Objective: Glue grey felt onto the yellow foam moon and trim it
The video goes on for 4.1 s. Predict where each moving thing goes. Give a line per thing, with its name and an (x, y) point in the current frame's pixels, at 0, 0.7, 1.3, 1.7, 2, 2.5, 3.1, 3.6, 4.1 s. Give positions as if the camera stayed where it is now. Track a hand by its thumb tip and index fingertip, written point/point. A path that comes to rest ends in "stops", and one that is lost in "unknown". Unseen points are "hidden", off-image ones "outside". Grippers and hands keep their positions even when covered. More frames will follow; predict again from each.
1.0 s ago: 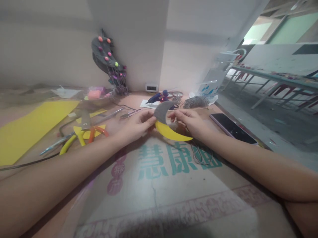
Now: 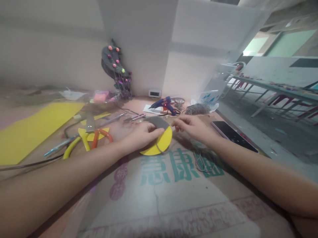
yellow foam crescent moon partly covered in grey: (164, 136) (168, 143) (166, 143) (166, 142) (166, 142) (167, 142) (167, 142) (168, 143) (170, 145)
small thread snips: (138, 117) (154, 120) (177, 124) (184, 131) (183, 135) (183, 136) (183, 136) (185, 133) (184, 135)
left hand: (165, 130)/(156, 140) (169, 141)/(166, 143) (168, 137)/(161, 140) (168, 137)/(162, 139) (168, 137)/(166, 138) (168, 138)/(163, 140) (168, 138)/(161, 140) (169, 136)/(157, 144) (167, 140)/(158, 149)

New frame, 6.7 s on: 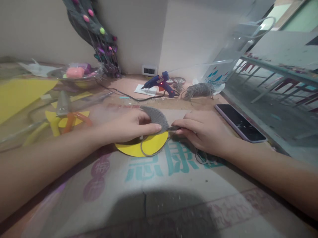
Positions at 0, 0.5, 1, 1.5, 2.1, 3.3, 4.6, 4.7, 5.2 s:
yellow foam crescent moon partly covered in grey: (159, 135) (159, 135) (159, 136) (159, 135) (159, 135) (159, 136) (157, 127) stops
small thread snips: (175, 128) (176, 129) (174, 129) (174, 129) (174, 128) (174, 130) (174, 114) stops
left hand: (161, 128)/(147, 136) (162, 128)/(146, 137) (161, 130)/(152, 136) (162, 129)/(149, 137) (163, 129)/(148, 137) (163, 129)/(149, 137) (162, 118)/(150, 128) (162, 117)/(150, 128) (162, 118)/(153, 127)
right hand: (177, 130)/(172, 126) (179, 132)/(173, 125) (178, 131)/(173, 125) (179, 132)/(173, 126) (178, 131)/(173, 126) (178, 132)/(172, 126) (159, 119)/(161, 125) (159, 120)/(161, 125) (158, 119)/(164, 123)

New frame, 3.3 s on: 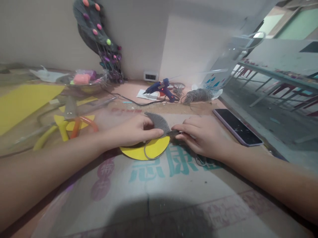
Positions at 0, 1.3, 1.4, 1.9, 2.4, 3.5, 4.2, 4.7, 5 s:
yellow foam crescent moon partly covered in grey: (160, 139) (159, 130) (158, 130) (158, 130) (158, 131) (159, 133) (158, 137) stops
small thread snips: (174, 133) (174, 118) (173, 118) (174, 117) (173, 118) (180, 119) (172, 129) stops
left hand: (164, 132)/(151, 140) (163, 122)/(152, 131) (163, 122)/(152, 131) (164, 122)/(155, 130) (164, 123)/(162, 126) (163, 126)/(157, 132) (161, 133)/(152, 138) (159, 132)/(150, 138) (160, 133)/(153, 137)
right hand: (178, 136)/(173, 130) (161, 123)/(162, 128) (161, 124)/(163, 129) (160, 123)/(165, 126) (161, 125)/(163, 128) (180, 123)/(171, 115) (178, 130)/(170, 127) stops

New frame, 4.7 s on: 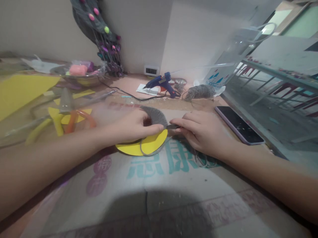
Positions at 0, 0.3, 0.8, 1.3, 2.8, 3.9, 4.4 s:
small thread snips: (173, 126) (174, 126) (174, 126) (172, 128) (174, 127) (182, 113) (173, 127)
left hand: (159, 129)/(150, 135) (160, 129)/(153, 133) (162, 129)/(156, 133) (164, 129)/(160, 133) (164, 128)/(161, 132) (163, 128)/(159, 131) (160, 128)/(153, 133)
right hand: (178, 128)/(171, 123) (178, 129)/(171, 124) (179, 129)/(171, 123) (178, 129)/(170, 124) (180, 128)/(172, 124) (180, 119)/(174, 113) (177, 128)/(171, 124)

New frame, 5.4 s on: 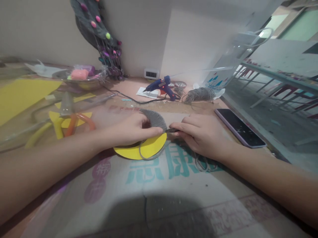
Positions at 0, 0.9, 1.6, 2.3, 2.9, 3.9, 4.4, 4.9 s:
left hand: (162, 131)/(148, 139) (164, 131)/(156, 136) (165, 132)/(155, 138) (164, 132)/(154, 137) (163, 133)/(161, 135) (165, 130)/(146, 139) stops

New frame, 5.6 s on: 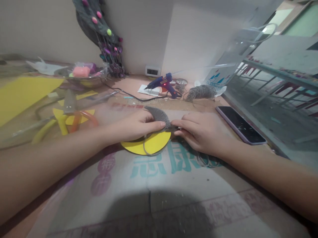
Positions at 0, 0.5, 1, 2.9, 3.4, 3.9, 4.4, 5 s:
yellow foam crescent moon partly covered in grey: (161, 132) (162, 132) (161, 132) hidden hidden (155, 114) (163, 131) (165, 130)
small thread snips: (176, 128) (175, 129) (175, 129) (207, 117) (225, 107) (212, 134) (182, 120) (187, 119)
loose grey yarn strand: (207, 160) (207, 160) (207, 160) (207, 155) (199, 121) (197, 120) hidden hidden
right hand: (177, 131)/(172, 125) (177, 131)/(171, 126) (176, 131)/(172, 125) (185, 117)/(186, 135) (197, 113)/(202, 134) (195, 132)/(206, 159) (166, 126)/(164, 128) (173, 124)/(174, 126)

